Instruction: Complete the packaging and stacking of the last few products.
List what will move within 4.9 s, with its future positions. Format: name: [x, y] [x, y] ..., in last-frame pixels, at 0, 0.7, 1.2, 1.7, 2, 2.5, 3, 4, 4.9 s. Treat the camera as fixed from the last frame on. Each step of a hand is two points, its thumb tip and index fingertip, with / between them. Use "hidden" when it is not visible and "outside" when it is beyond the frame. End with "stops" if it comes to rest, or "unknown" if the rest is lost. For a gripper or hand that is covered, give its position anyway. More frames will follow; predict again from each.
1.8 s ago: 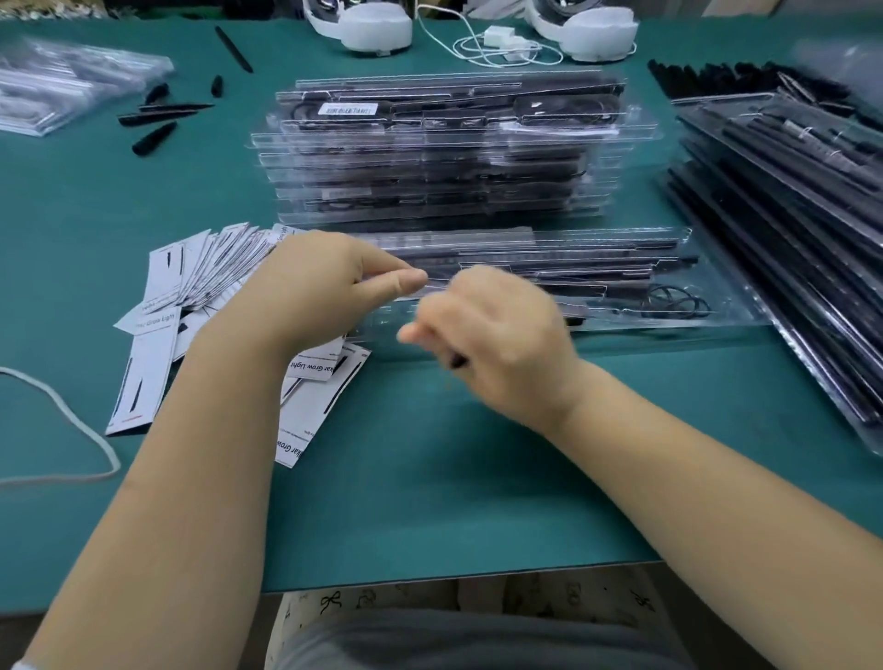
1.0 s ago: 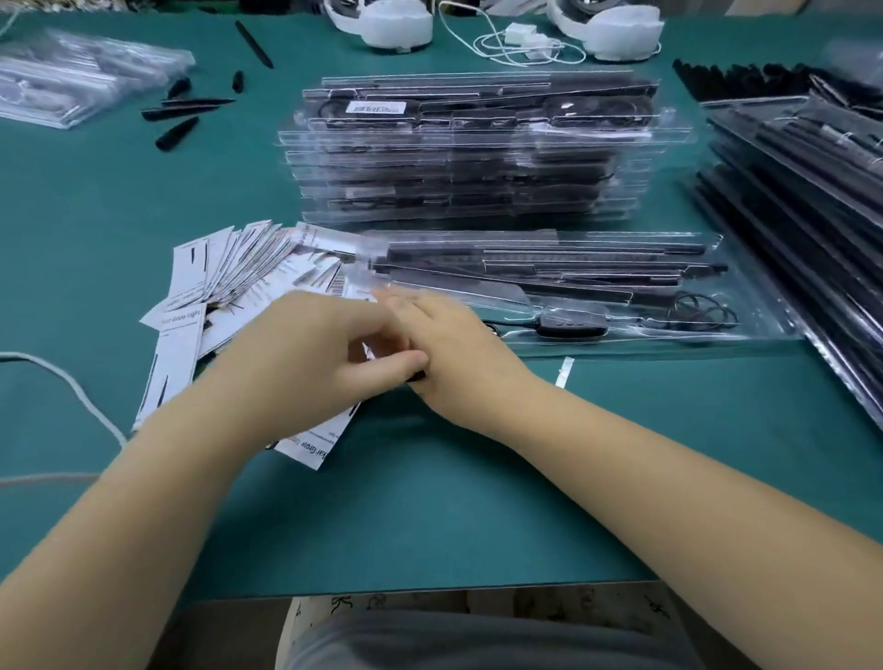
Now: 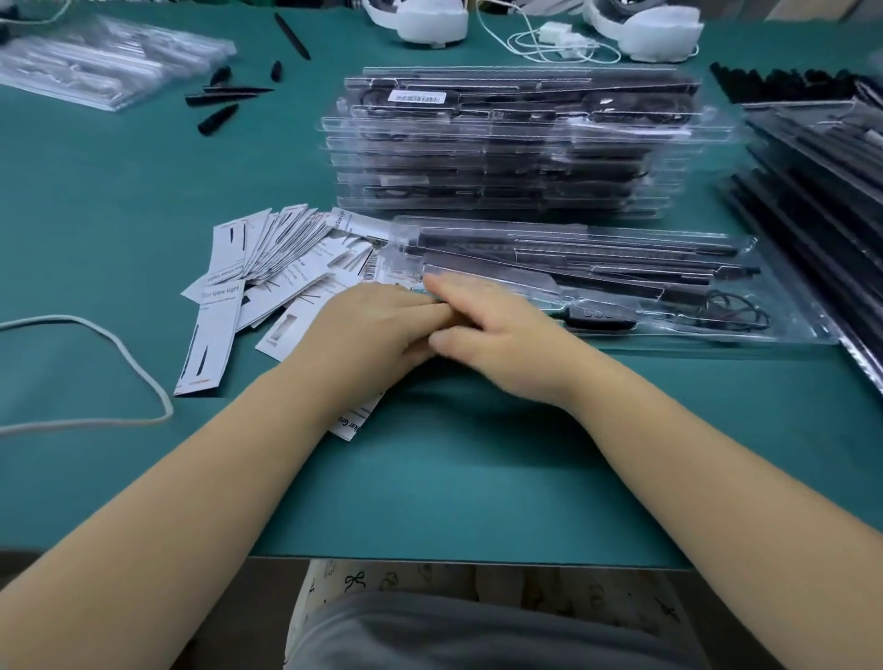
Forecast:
clear blister pack with black grow light: [593, 279] [584, 276] [583, 276] [583, 276] [583, 276] [584, 275] [582, 276] [581, 270] [575, 262]
coiled black cable: [459, 320] [460, 309] [460, 302] [460, 299] [459, 300] [461, 302] [457, 300] [458, 300] [469, 284]
left hand: [444, 327]/[451, 328] [444, 315]/[435, 290] [407, 315]/[431, 286] [431, 297]/[430, 293] [435, 292]/[426, 296] [436, 292]/[428, 300] [438, 284]/[421, 303] [420, 287]/[424, 251] [384, 293]/[419, 279]
right hand: [434, 335]/[423, 285] [449, 421]/[479, 304] [424, 388]/[475, 293] [468, 378]/[471, 329] [460, 369]/[475, 296] [457, 370]/[474, 305] [476, 393]/[491, 337] [458, 376]/[476, 296] [448, 385]/[476, 290]

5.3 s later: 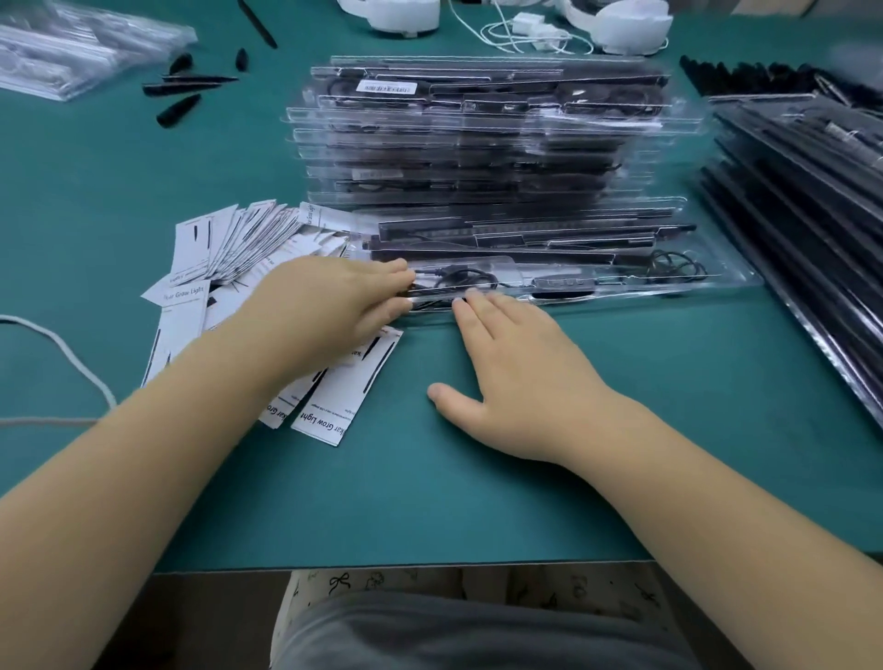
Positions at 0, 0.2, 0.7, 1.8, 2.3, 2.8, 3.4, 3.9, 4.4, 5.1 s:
clear blister pack with black grow light: [549, 256] [548, 257] [546, 256] [560, 274] [562, 272] [561, 274] [567, 275] stops
coiled black cable: [444, 280] [444, 282] [450, 283] [427, 296] stops
white printed product card: hidden hidden hidden [324, 367] [334, 364] [435, 337] [444, 336] [459, 334] [465, 331] [463, 344]
left hand: [411, 301]/[420, 267] [425, 293]/[398, 276] [418, 280]/[422, 275] [377, 349]/[341, 332] [330, 290]/[333, 314] [399, 303]/[390, 334] [406, 319]/[406, 339] [437, 325]/[448, 333] [428, 327]/[438, 336] [427, 328]/[432, 347]
right hand: [424, 379]/[451, 286] [420, 372]/[451, 283] [501, 312]/[486, 280] [471, 316]/[481, 303] [485, 300]/[484, 290] [500, 298]/[482, 299] [486, 292]/[478, 295] [484, 295]/[479, 299] [486, 286]/[476, 293] [485, 281]/[479, 289]

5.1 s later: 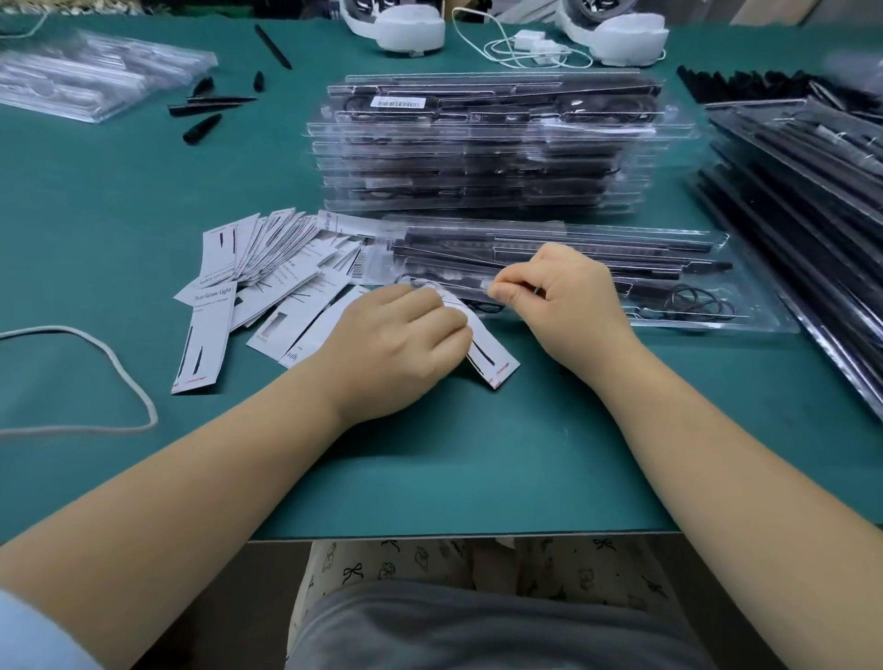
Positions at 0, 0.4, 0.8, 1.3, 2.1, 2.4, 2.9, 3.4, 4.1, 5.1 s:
white printed product card: [472, 336] [493, 361] [488, 366] [479, 336] [471, 306] [465, 304] [460, 304] [455, 292] [452, 297] [449, 307]
left hand: [439, 321]/[443, 339] [458, 344]/[465, 345] [463, 348]/[464, 350] [440, 318]/[447, 331] [461, 334]/[452, 282] [460, 321]/[453, 280] [412, 303]/[435, 274] [431, 306]/[426, 283] [460, 308]/[447, 269] [463, 327]/[447, 265]
right hand: [492, 278]/[486, 286] [492, 277]/[486, 282] [489, 277]/[483, 283] [494, 271]/[490, 283] [492, 275]/[485, 281] [493, 274]/[489, 281] [494, 270]/[489, 278] [503, 299]/[492, 294] [501, 313]/[491, 316] [495, 382]/[479, 308]

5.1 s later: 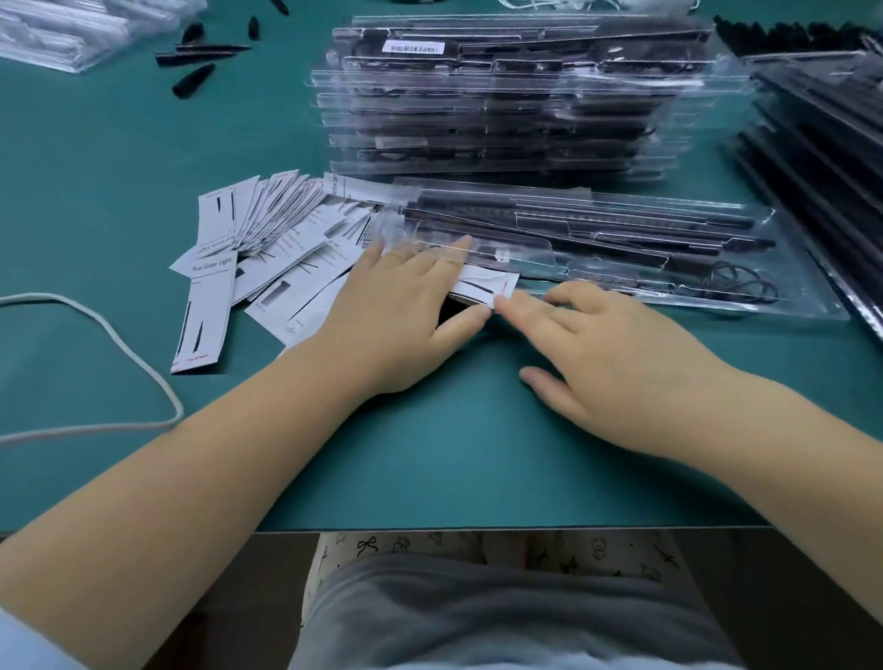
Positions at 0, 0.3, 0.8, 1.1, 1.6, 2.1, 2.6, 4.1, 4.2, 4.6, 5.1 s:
white printed product card: [469, 282] [471, 279] [471, 266] [469, 262] [470, 261] [475, 253] [478, 255] [477, 272] [478, 273] [481, 270] [481, 255]
left hand: [485, 304]/[466, 235] [487, 301]/[458, 253] [476, 287]/[459, 222] [428, 278]/[430, 265] [422, 259]/[444, 227] [453, 271]/[456, 232] [442, 244]/[433, 216] [463, 245]/[493, 231] [464, 245]/[487, 231] [484, 260]/[479, 246] [438, 259]/[444, 257]
right hand: [519, 364]/[502, 284] [515, 374]/[500, 273] [457, 353]/[464, 256] [451, 334]/[488, 250] [459, 334]/[486, 249] [459, 319]/[504, 239] [466, 319]/[506, 240] [508, 283]/[495, 240] [507, 283]/[495, 242] [515, 269]/[505, 245] [517, 251]/[516, 250]

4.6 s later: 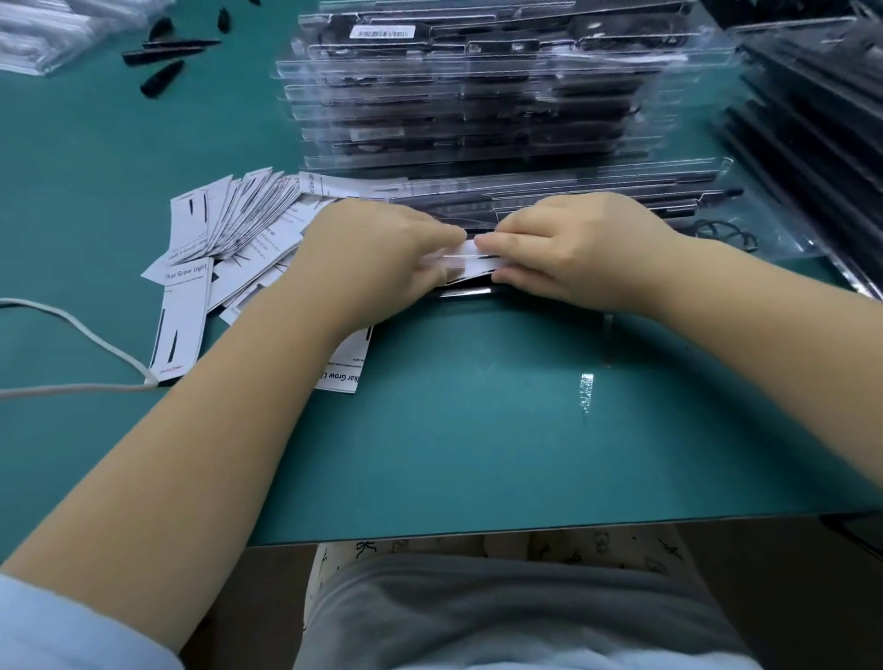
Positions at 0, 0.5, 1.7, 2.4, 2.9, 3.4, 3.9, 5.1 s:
clear blister pack with black grow light: [577, 225] [577, 226] [578, 227] [575, 206] [577, 213] [584, 207] [577, 121] [511, 293]
coiled black cable: hidden hidden hidden hidden hidden hidden [426, 123] [441, 214]
white printed product card: [464, 263] [463, 248] [460, 262] [454, 214] [454, 224] [446, 217] [437, 97] hidden
left hand: [466, 253]/[461, 238] [418, 254]/[425, 251] [396, 240]/[339, 276] [387, 197]/[388, 218] [386, 219]/[351, 202] [373, 202]/[375, 206] [361, 149]/[361, 117] [353, 183]/[358, 200]
right hand: [498, 261]/[487, 236] [500, 241]/[499, 241] [491, 273]/[473, 239] [496, 230]/[500, 226] [489, 231]/[493, 232] [492, 246]/[490, 201] [487, 142]/[525, 130] [352, 200]/[375, 205]

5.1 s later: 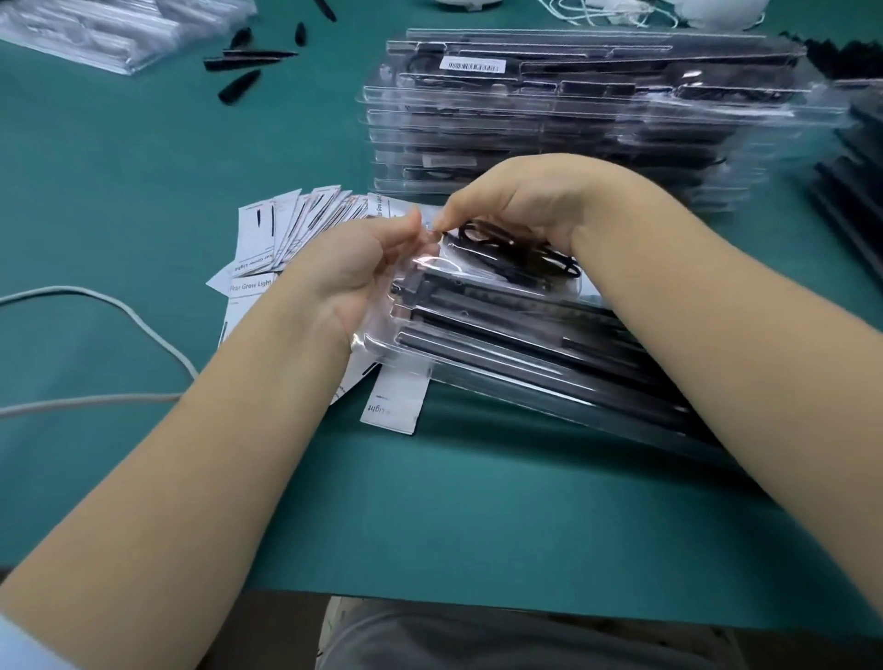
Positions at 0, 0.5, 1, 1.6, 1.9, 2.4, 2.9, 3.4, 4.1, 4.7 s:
clear blister pack with black grow light: [593, 352] [609, 354] [628, 364] [593, 328] [612, 352] [598, 364] [576, 380] stops
coiled black cable: [510, 251] [513, 257] [484, 238] [424, 207] [440, 240] [450, 277] [360, 295] stops
white barcode sticker sheet: [621, 232] [621, 232] [621, 232] [621, 232] [621, 232] [621, 232] [621, 232] [589, 245] stops
left hand: [428, 214]/[434, 233] [451, 223]/[452, 241] [416, 225]/[412, 221] [363, 199]/[355, 218] [370, 230]/[374, 235] [342, 188]/[356, 204] [537, 198]/[541, 209] [523, 247]/[551, 223] [535, 240]/[548, 244] [533, 244]/[549, 236]
right hand: [426, 231]/[448, 238] [441, 222]/[451, 244] [703, 268]/[701, 271] [826, 298]/[802, 297] [844, 322]/[818, 316] [826, 316]/[820, 283] [633, 247]/[613, 233] [548, 251]/[547, 240] [560, 245]/[554, 252] [562, 245]/[560, 252]

